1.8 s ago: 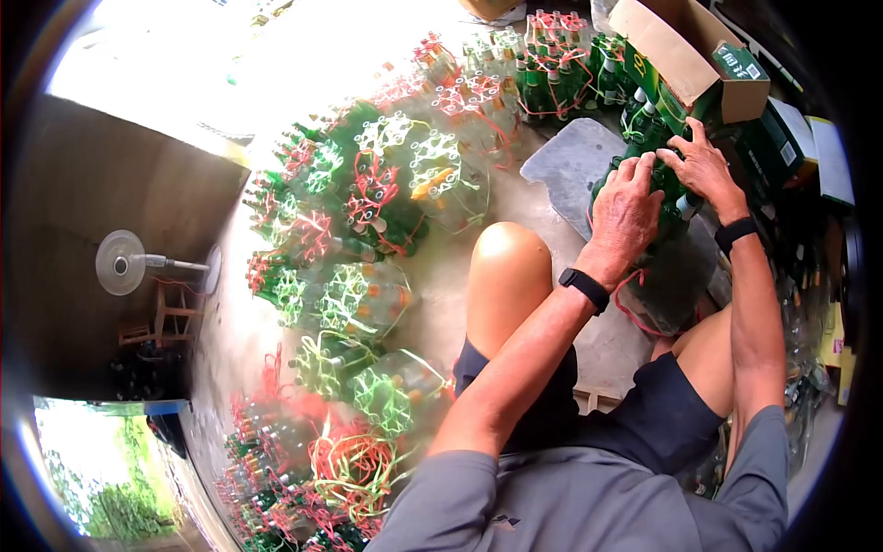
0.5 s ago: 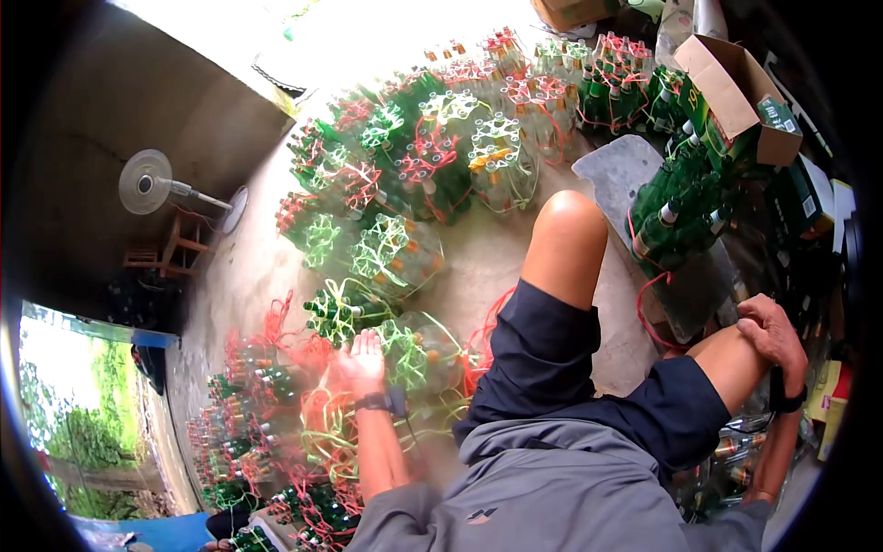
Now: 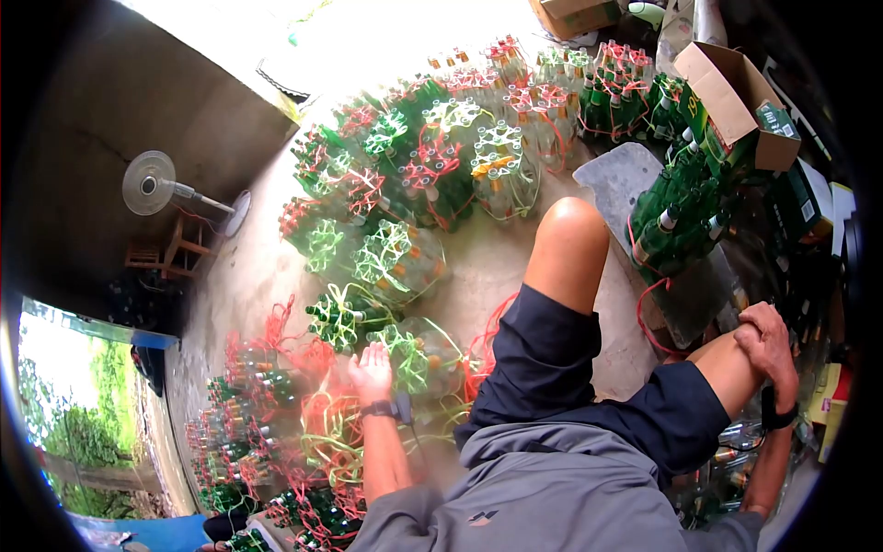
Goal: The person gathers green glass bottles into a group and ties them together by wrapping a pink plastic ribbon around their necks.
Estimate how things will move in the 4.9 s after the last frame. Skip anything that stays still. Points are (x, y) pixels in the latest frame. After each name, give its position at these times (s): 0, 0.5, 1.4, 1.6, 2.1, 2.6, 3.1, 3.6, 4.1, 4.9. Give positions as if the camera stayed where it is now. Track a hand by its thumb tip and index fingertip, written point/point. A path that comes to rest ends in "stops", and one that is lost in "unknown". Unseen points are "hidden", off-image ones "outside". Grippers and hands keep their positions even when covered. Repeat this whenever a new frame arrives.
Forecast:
left hand: (352, 349)/(367, 341) (354, 352)/(368, 343) (363, 351)/(367, 357) (411, 349)/(405, 352) (416, 352)/(410, 355) (416, 352)/(411, 355) (418, 352)/(411, 355) (418, 352)/(411, 355) (422, 353)/(413, 356) (413, 357)/(406, 355)

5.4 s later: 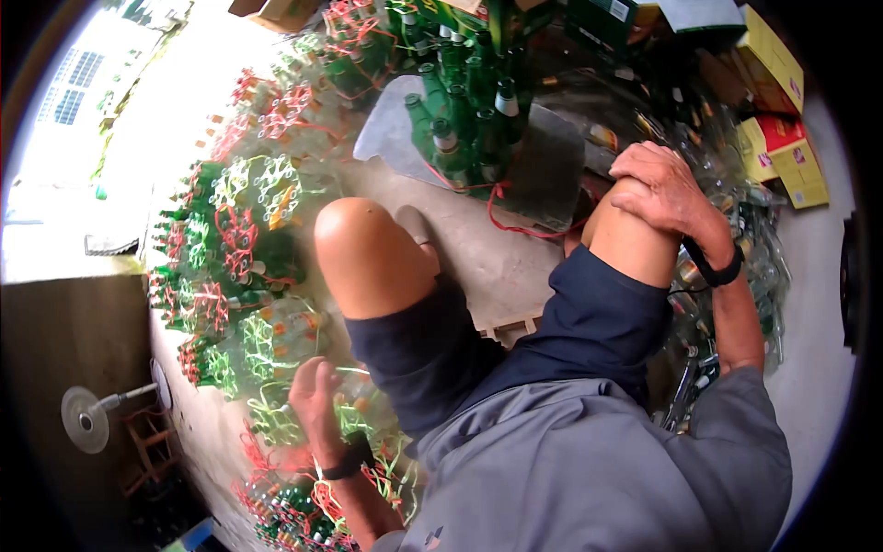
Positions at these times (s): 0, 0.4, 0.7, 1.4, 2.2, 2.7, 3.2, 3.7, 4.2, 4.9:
pink plastic ribbon: (494, 214) (494, 214) (494, 214) (494, 214) (520, 226) (510, 196) (504, 170) (489, 140) (481, 127) (495, 120)
left hand: (322, 362)/(323, 356) (363, 272)/(376, 256) (500, 195)/(510, 188) (493, 184)/(481, 177) (511, 197)/(518, 204) (505, 185)/(511, 190) (505, 161)/(469, 116) (500, 140)/(476, 112) stops
right hand: (628, 197)/(624, 171) (632, 203)/(632, 176) (656, 186)/(655, 166) (697, 220)/(693, 211) (567, 222)/(566, 199) (515, 200)/(519, 194) (518, 155)/(529, 159) (500, 125)/(513, 121) (487, 105)/(487, 98) (504, 105)/(514, 106)

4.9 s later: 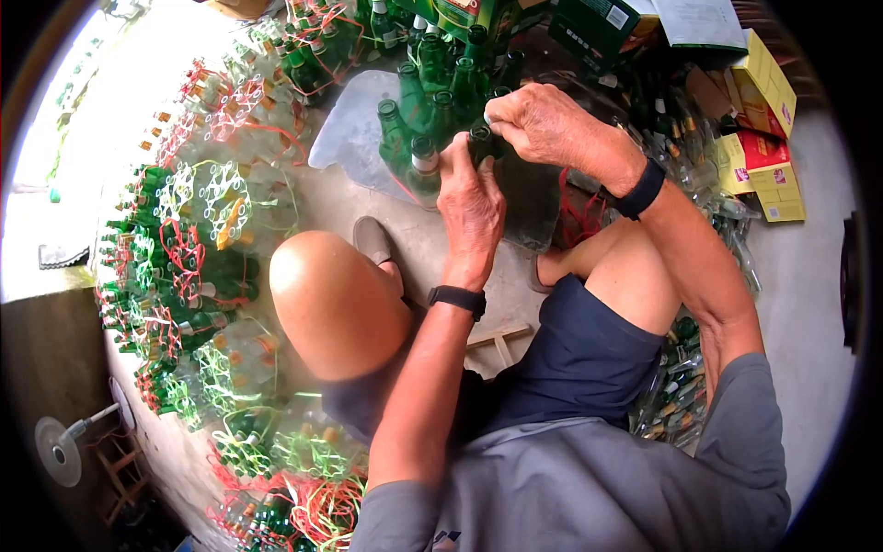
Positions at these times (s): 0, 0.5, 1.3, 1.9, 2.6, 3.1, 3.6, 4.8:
pink plastic ribbon: (487, 138) (493, 155) (492, 180) (523, 158) (521, 109) (393, 85) (380, 100) (426, 162)
left hand: (487, 157)/(471, 130) (485, 157)/(467, 127) (482, 186)/(472, 143) (474, 169)/(484, 159) (432, 171)/(452, 170) (392, 166)/(421, 169) (377, 151)/(406, 165) (386, 131)/(401, 149)
right hand: (501, 121)/(511, 122) (513, 152)/(518, 152) (515, 186)/(518, 186) (588, 155)/(591, 146) (644, 42)/(662, 56) outside/(466, 4) (423, 25)/(442, 22) (487, 30)/(495, 41)

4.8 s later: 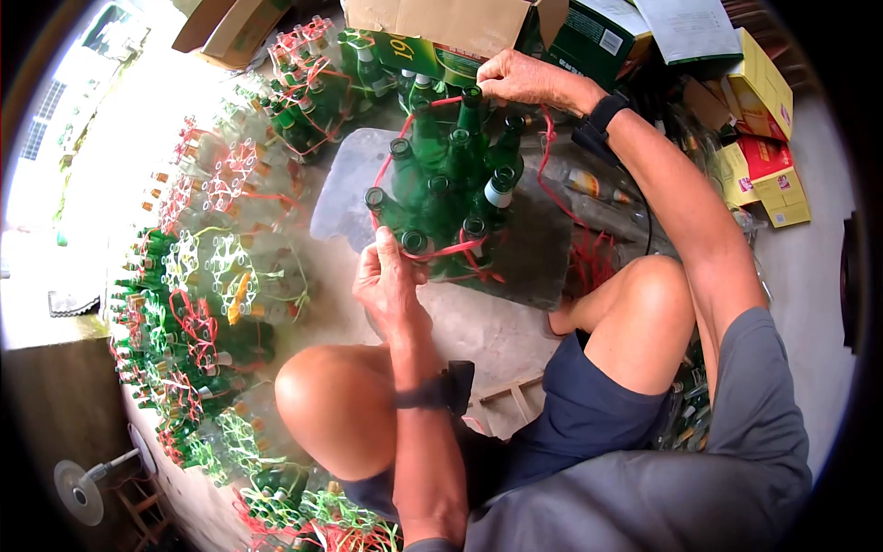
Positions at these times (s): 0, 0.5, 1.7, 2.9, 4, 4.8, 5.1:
pink plastic ribbon: (428, 254) (445, 246) (456, 240) (457, 240) (456, 242) (451, 245) (459, 239)
left hand: (383, 226)/(401, 242) (477, 258)/(456, 238) (485, 235)/(465, 217) (486, 235)/(468, 218) (497, 248)/(466, 215) (486, 237)/(477, 226) (485, 237)/(473, 222)
right hand: (479, 87)/(488, 98) (521, 115)/(529, 118) (522, 154)/(534, 160) (530, 203)/(535, 202) (496, 281)/(494, 268) (452, 218)/(459, 204) (464, 208)/(474, 193)

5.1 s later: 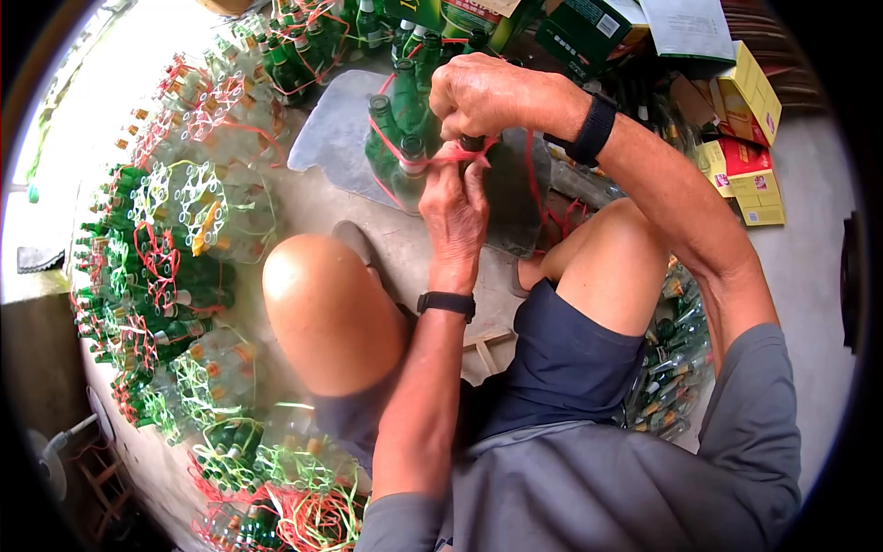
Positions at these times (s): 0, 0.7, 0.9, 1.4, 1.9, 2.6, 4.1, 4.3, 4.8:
pink plastic ribbon: (448, 157) (457, 158) (462, 155) (469, 156) (470, 155) (485, 158) (427, 163) (430, 163) (444, 156)
left hand: (475, 159)/(464, 143) (475, 158)/(461, 140) (475, 158)/(461, 141) (477, 154)/(468, 149) (477, 154)/(468, 148) (494, 170)/(502, 172) (424, 160)/(422, 178) (426, 161)/(427, 176) (435, 158)/(451, 175)
right hand: (458, 126)/(470, 115) (488, 123)/(500, 119) (500, 122)/(508, 120) (497, 157)/(505, 153) (509, 170)/(507, 168) (532, 229)/(535, 228) (452, 141)/(447, 137) (450, 143)/(441, 140) (446, 126)/(430, 119)

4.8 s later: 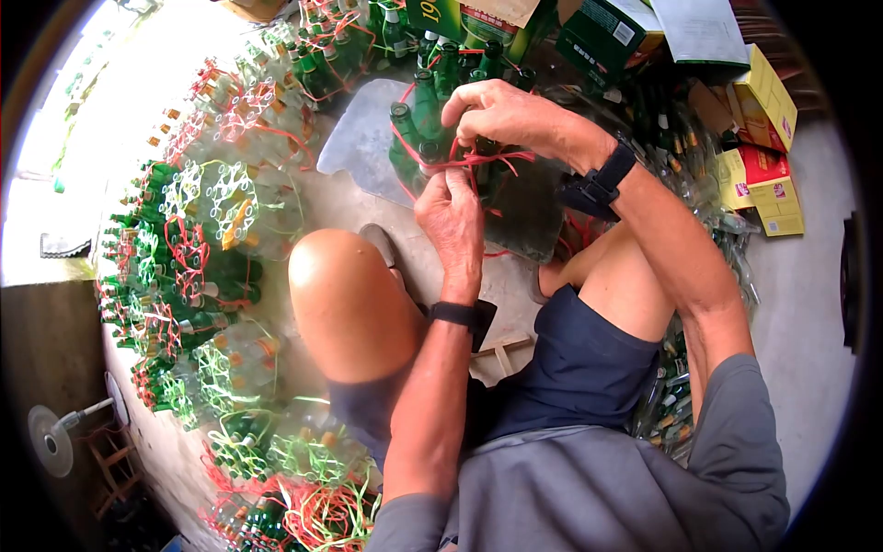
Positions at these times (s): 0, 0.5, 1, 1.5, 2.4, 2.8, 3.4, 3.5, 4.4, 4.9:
pink plastic ribbon: (462, 160) (467, 158) (469, 156) (469, 156) (468, 157) (464, 157) (450, 154) (450, 154) (454, 146) (458, 141)
left hand: (453, 162)/(469, 179) (462, 159)/(479, 169) (467, 159)/(482, 173) (468, 159)/(484, 174) (467, 166)/(482, 183) (454, 178)/(467, 199) (437, 173)/(443, 184) (433, 174)/(436, 187) (427, 163)/(415, 179) (433, 137)/(424, 145)
right hand: (463, 132)/(448, 125) (480, 104)/(471, 91) (485, 93)/(479, 75) (482, 103)/(471, 70) (457, 116)/(443, 98) (460, 119)/(443, 98) (461, 148)/(448, 96) (458, 147)/(446, 98) (464, 152)/(446, 101) (469, 146)/(445, 102)

